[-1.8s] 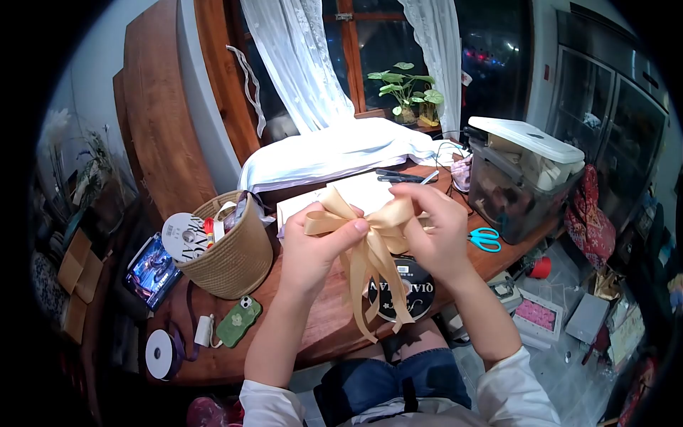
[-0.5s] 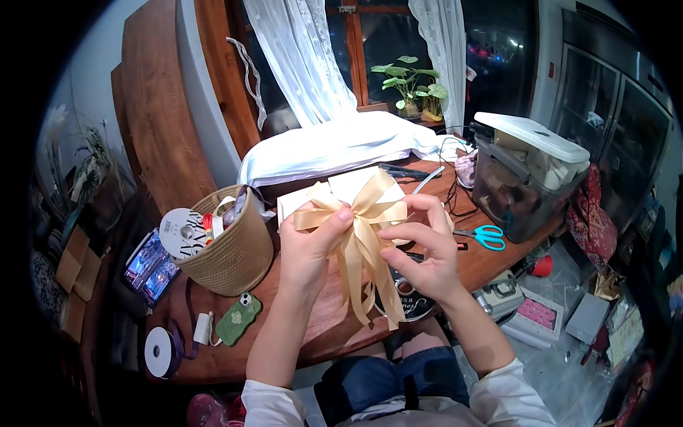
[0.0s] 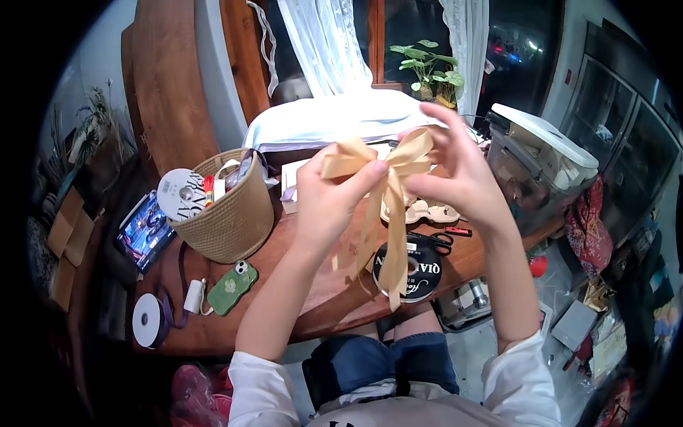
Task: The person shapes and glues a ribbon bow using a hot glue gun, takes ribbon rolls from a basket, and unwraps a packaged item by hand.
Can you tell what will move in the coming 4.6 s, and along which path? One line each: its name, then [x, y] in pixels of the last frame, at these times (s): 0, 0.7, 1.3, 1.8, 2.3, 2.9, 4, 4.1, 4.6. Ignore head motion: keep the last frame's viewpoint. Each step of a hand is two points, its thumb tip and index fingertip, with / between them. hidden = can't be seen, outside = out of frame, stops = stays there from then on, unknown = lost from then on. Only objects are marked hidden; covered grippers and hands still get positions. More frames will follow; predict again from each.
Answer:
gold satin ribbon bow: [384, 173] [377, 141] [252, 185] [318, 158] [321, 178] stops
black-labelled spool of gold ribbon: [409, 267] [409, 267] [409, 267] [409, 267] [409, 267] [409, 269] [427, 255] [430, 246] [371, 270]
left hand: [382, 163]/[377, 158] [373, 265]/[376, 233] [248, 182]/[245, 171] [315, 156]/[313, 151] [296, 180]/[291, 185] [307, 327]/[309, 337] [325, 361]/[333, 360] [301, 355]/[305, 356] [176, 265]/[169, 255]
right hand: [408, 165]/[410, 138] [378, 151]/[384, 130] [420, 282]/[423, 267] [469, 265]/[470, 263] [473, 275]/[476, 275] [411, 299]/[408, 267] [445, 290]/[444, 258] [458, 282]/[443, 255] [371, 305]/[361, 271]

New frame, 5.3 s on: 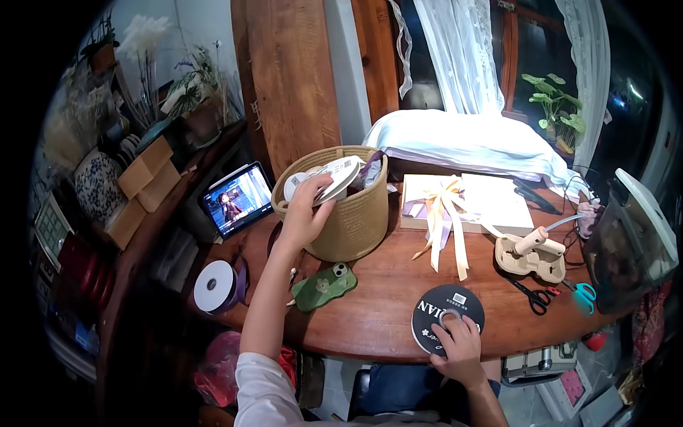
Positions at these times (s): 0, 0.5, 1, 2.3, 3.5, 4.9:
white spool with black lettering: [336, 178] [337, 177] [329, 120] [365, 151] stops
cream ribbon roll: hidden hidden hidden hidden [309, 153] [124, 225]
small white ribbon spool: [296, 186] [296, 186] [296, 186] [280, 184] hidden [283, 187]
left hand: [333, 201]/[328, 179] [334, 196]/[332, 177] [335, 137]/[325, 120] [337, 195]/[325, 184] [310, 164]/[297, 144] [118, 273]/[101, 227]

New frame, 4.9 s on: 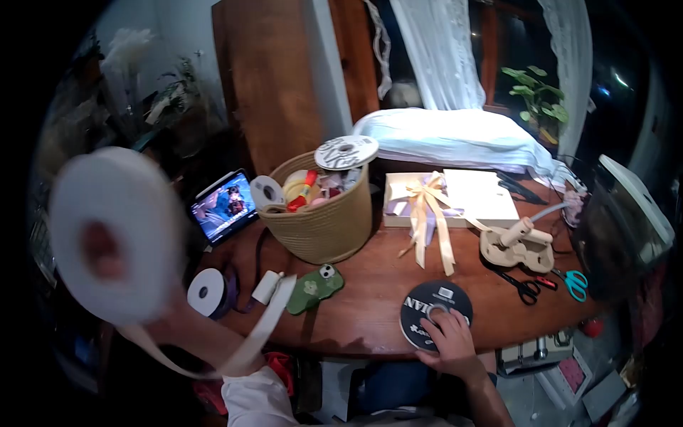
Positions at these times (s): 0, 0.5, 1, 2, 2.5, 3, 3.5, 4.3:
cream ribbon roll: [115, 237] [460, 358] [510, 343] [492, 351] [470, 371] [451, 369] [449, 356] [443, 358]
left hand: [112, 283]/[93, 239] [443, 360]/[455, 335] [399, 363]/[399, 367] [418, 372]/[425, 340] [450, 392]/[459, 371] [449, 389]/[454, 366] [435, 382]/[446, 354] [436, 379]/[444, 358]
right hand: [424, 354]/[426, 324] [467, 355]/[473, 332] [514, 340]/[527, 320] [492, 340]/[505, 320] [465, 359]/[487, 340] [459, 351]/[477, 338] [449, 343]/[454, 321] [447, 348]/[458, 328]

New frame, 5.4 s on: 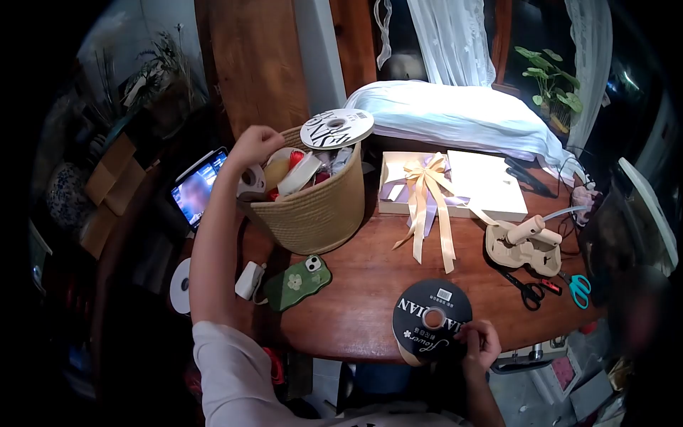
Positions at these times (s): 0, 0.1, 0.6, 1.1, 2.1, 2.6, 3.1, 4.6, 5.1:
black-labelled spool of gold ribbon: [432, 318] [432, 318] [432, 318] [432, 318] [432, 318] [432, 318] [432, 318] [432, 318] [414, 305]
white spool of sheer peach ribbon: hidden hidden hidden [281, 122] [525, 372] [555, 373] [566, 360] [569, 349] [580, 352]
left hand: [283, 145]/[283, 143] [277, 133]/[276, 130] [281, 152]/[282, 148] [254, 141]/[252, 139] [482, 363]/[491, 348] [414, 356]/[407, 355] [348, 327]/[344, 331] [379, 340]/[381, 321] [412, 347]/[435, 317]
right hand: [471, 329]/[467, 327] [469, 329]/[465, 329] [467, 334]/[463, 333] [466, 335]/[463, 334] [517, 381]/[550, 364] [547, 368]/[576, 361] [559, 359]/[590, 346] [565, 353]/[597, 342] [578, 360]/[608, 344]

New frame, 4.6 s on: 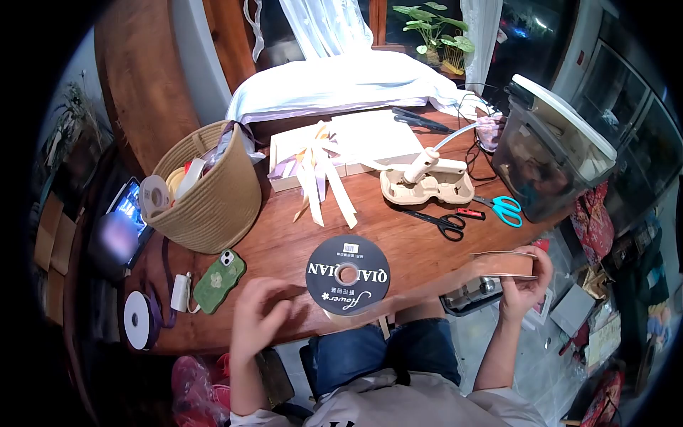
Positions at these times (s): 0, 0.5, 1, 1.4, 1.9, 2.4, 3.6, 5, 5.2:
black-labelled spool of gold ribbon: [348, 274] [325, 267] [285, 246] stops
white spool of sheer peach ribbon: [504, 265] [521, 265] [436, 254] [443, 254] [443, 254] [443, 255] [431, 221] [204, 145] [204, 145]
grey ribbon roll in clear plastic wrap: hidden hidden hidden hidden [210, 147] [210, 155] [154, 161] [423, 328] [429, 308]
left hand: [291, 306]/[286, 287] [334, 308]/[340, 270] [185, 173]/[181, 155] [213, 186]/[215, 149] [215, 162]/[217, 150] [194, 144]/[203, 138] [159, 179]/[107, 179] [390, 327]/[387, 258] [393, 324]/[387, 263]
right hand: [502, 270]/[535, 248] [521, 273]/[554, 249] [439, 256]/[446, 227] [442, 252]/[449, 223] [441, 253]/[449, 224] [440, 252]/[451, 225] [422, 216]/[433, 185] [498, 303]/[498, 286] [530, 285]/[515, 250]

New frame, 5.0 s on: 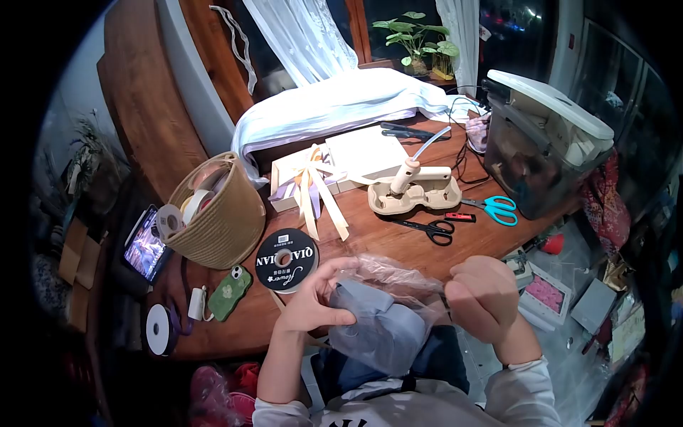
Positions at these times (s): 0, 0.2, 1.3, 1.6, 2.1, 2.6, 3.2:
grey ribbon roll in clear plastic wrap: [378, 323] [377, 304] [360, 285] [357, 282] [353, 281] [363, 276] [369, 287]
left hand: [355, 324]/[355, 263] [356, 321]/[351, 266] [357, 278]/[350, 234] [357, 269]/[348, 227] [351, 276]/[342, 232] [339, 285]/[337, 262] [327, 287]/[321, 264]
right hand: [447, 300]/[442, 282] [474, 281]/[455, 245] [367, 270]/[374, 239] [365, 260]/[376, 230] [368, 274]/[374, 242] [374, 258]/[378, 227] [389, 269]/[388, 246]

